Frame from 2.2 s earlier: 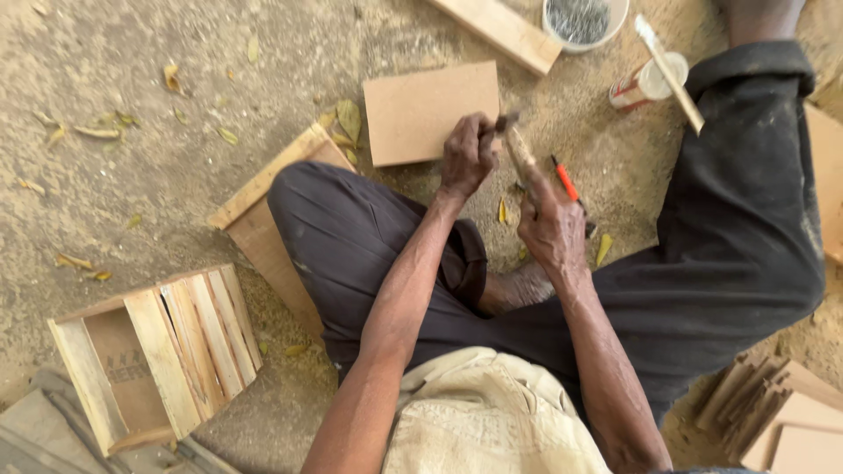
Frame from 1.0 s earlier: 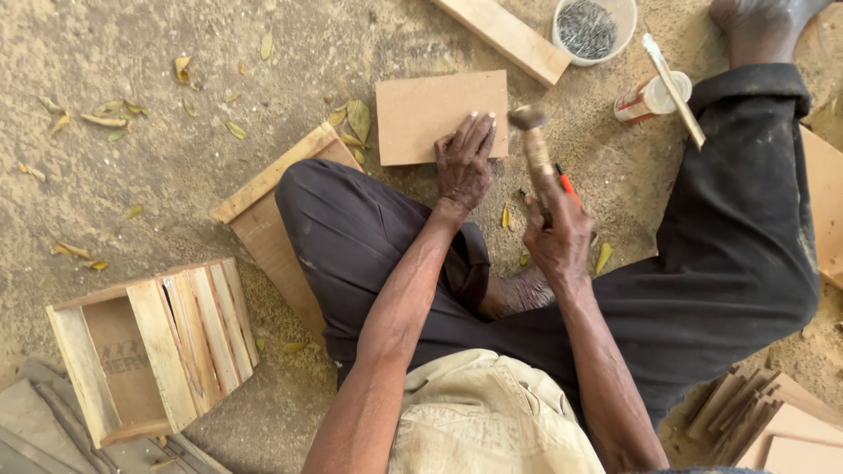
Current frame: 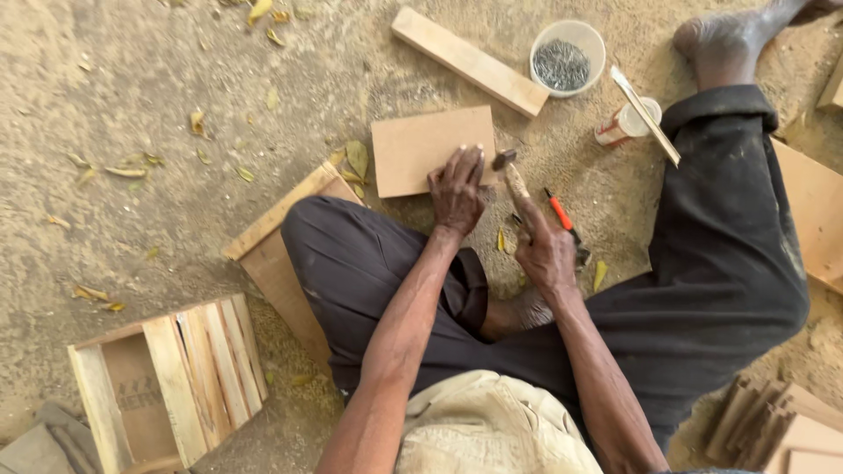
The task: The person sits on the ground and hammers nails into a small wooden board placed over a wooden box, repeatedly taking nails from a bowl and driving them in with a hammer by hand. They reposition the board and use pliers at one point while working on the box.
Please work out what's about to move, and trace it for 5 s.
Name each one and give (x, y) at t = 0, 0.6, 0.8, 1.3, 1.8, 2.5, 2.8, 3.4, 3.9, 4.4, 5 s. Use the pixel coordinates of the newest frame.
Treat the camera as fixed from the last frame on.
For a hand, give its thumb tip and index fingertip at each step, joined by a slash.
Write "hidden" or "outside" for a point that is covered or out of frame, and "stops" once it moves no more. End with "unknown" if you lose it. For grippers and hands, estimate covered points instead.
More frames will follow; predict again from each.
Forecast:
wooden-handled hammer: (519, 195) (520, 196) (528, 186) (522, 189) (523, 186) (507, 250) (509, 252) stops
left hand: (482, 180)/(484, 152) (483, 182)/(483, 152) (488, 183)/(481, 152) (483, 181)/(482, 152) (485, 179)/(478, 149) (392, 128)/(387, 114) (385, 121)/(392, 126) (409, 176)/(397, 183) (445, 146)/(448, 128) (568, 55)/(567, 54) (522, 70)/(531, 70)
right hand: (528, 230)/(527, 197) (525, 231)/(526, 195) (528, 230)/(529, 197) (525, 229)/(528, 197) (528, 228)/(523, 192) (518, 265)/(515, 230) (472, 215)/(491, 192) (482, 180)/(503, 145) (531, 223)/(536, 194) (528, 230)/(521, 202) (519, 226)/(522, 200)

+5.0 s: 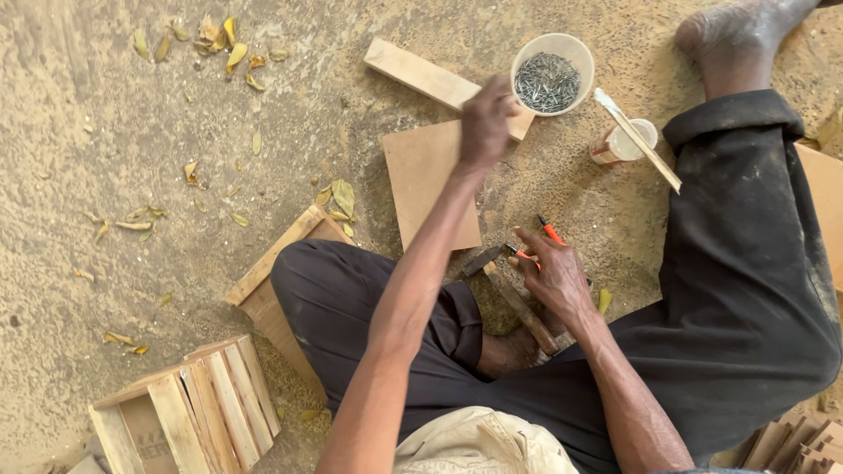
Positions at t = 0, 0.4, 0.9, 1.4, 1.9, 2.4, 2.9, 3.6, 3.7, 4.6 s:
wooden-handled hammer: (511, 295) (511, 295) (511, 295) (511, 295) (511, 295) (499, 286) stops
left hand: (506, 89)/(517, 88) (448, 136)/(450, 131) (448, 137)/(447, 126) (457, 140)/(459, 134) (459, 135)/(459, 131) (458, 137)/(456, 128) (529, 83)/(549, 77) (558, 67)/(559, 77) (560, 65)/(561, 72) (555, 64)/(564, 68)
right hand: (515, 258)/(517, 227) (513, 222)/(514, 195) (483, 151)/(487, 120) (481, 141)/(483, 122) (502, 205)/(504, 185) (500, 307)/(495, 269) (492, 298)/(484, 264) (489, 295)/(479, 259) stops

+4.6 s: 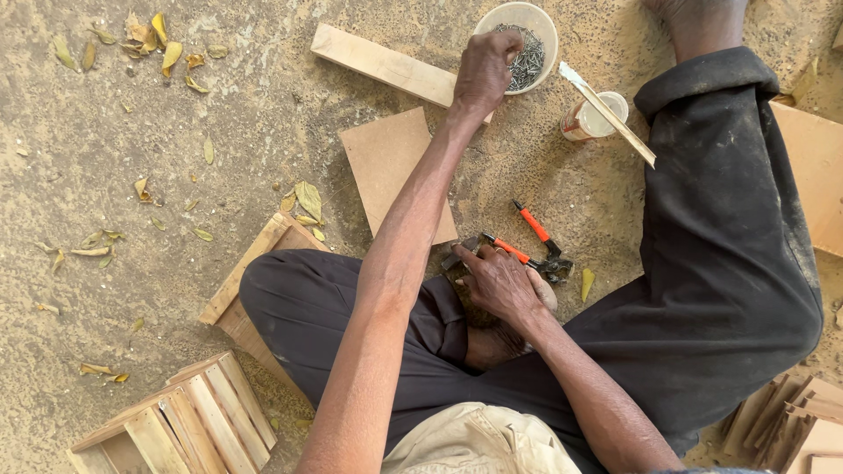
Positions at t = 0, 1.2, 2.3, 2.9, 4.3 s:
wooden-handled hammer: (476, 273) (478, 272) (492, 285) stops
small steel nail: hidden (436, 127) (418, 132) (425, 125) (429, 122)
left hand: (519, 34)/(529, 38) (430, 123)/(432, 124) (413, 134)/(413, 124) (419, 129)/(423, 119) (427, 122)/(419, 107)
right hand: (476, 279)/(459, 246) (474, 278)/(458, 242) (449, 152)/(462, 111) (459, 127)/(468, 92) (457, 146)/(464, 108)

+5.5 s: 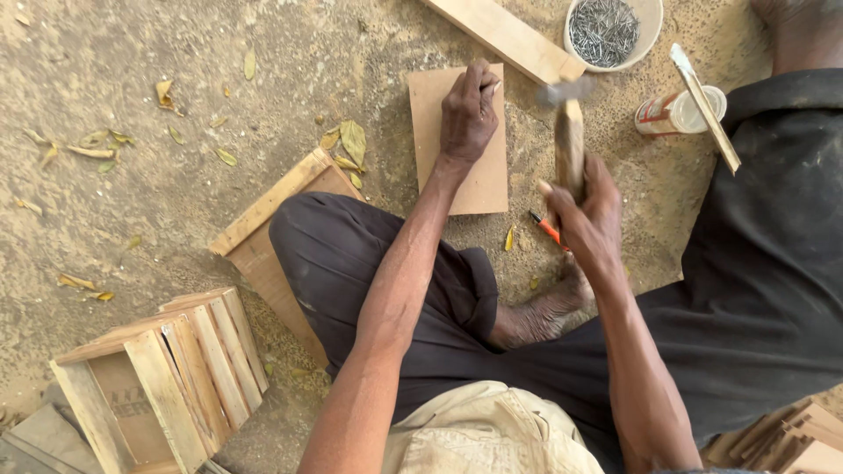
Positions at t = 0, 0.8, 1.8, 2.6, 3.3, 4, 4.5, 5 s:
wooden-handled hammer: (569, 142) (537, 96) (525, 105) (539, 99) (532, 104) (539, 106) (534, 103) (522, 102)
left hand: (497, 79)/(491, 56) (494, 81)/(490, 65) (498, 108)/(480, 61) (504, 110)/(478, 57) (502, 106)/(473, 47) (507, 102)/(471, 38) (503, 106)/(469, 38) (507, 98)/(465, 35)
right hand: (543, 183)/(563, 165) (537, 141)/(545, 102) (532, 147)/(535, 106) (534, 134)/(540, 105) (532, 140)/(530, 111) (533, 143)/(539, 105) (536, 141)/(534, 105) (528, 145)/(528, 97)

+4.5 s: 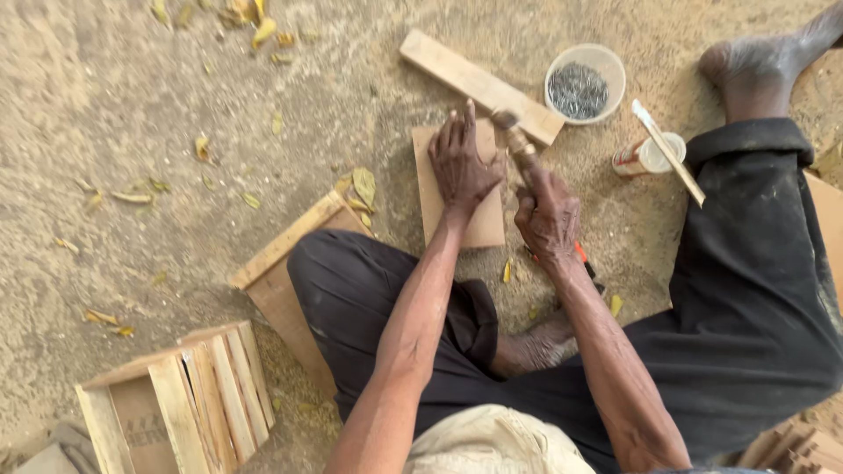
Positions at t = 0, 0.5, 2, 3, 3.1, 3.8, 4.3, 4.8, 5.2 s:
wooden-handled hammer: (523, 153) (513, 152) (538, 242) (541, 242) (542, 242) (535, 226) (541, 219) (541, 221) (552, 229)
small steel nail: hidden hidden hidden hidden hidden (455, 203) (467, 202) (494, 223) (496, 224)
left hand: (497, 156)/(465, 101) (500, 150)/(460, 99) (558, 89)/(563, 93) (588, 68)/(591, 74) (586, 72)/(589, 75) (452, 194)/(454, 191) (461, 202)/(462, 197) (490, 222)/(493, 219) (494, 222)/(489, 216)
right hand: (527, 185)/(522, 154) (520, 188)/(516, 148) (529, 256)/(544, 234) (532, 252)/(550, 234) (532, 254)/(550, 234) (518, 245)/(548, 218) (507, 246)/(514, 221) (534, 250)/(555, 214) (552, 263)/(561, 229)

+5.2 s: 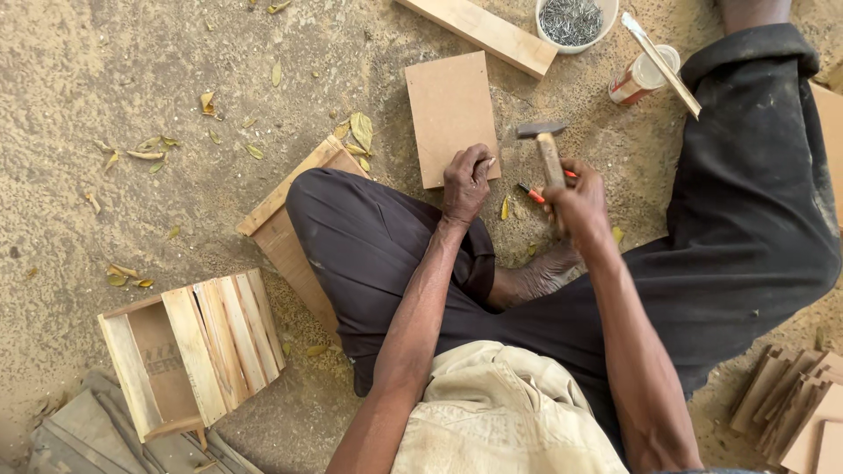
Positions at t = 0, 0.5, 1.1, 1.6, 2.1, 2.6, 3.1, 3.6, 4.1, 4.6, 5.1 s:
wooden-handled hammer: (551, 165) (552, 181) (528, 186) (518, 186) (529, 178) (524, 177) (524, 176) (524, 174) (517, 179) (519, 183) (538, 172)
left hand: (491, 158)/(486, 152) (491, 159)/(486, 153) (489, 156)/(485, 150) (491, 157)/(486, 148) (493, 169)/(488, 151) (494, 180)/(485, 145) (483, 172)/(486, 144) (496, 176)/(485, 142) stops
right hand: (550, 196)/(559, 164) (537, 223)/(566, 178) (522, 225)/(539, 182) (528, 228)/(525, 190) (533, 224)/(540, 181) (530, 222)/(528, 185) (529, 214)/(534, 188) (538, 221)/(532, 181) (532, 226)/(526, 189) (529, 220)/(521, 189) (544, 209)/(546, 179)

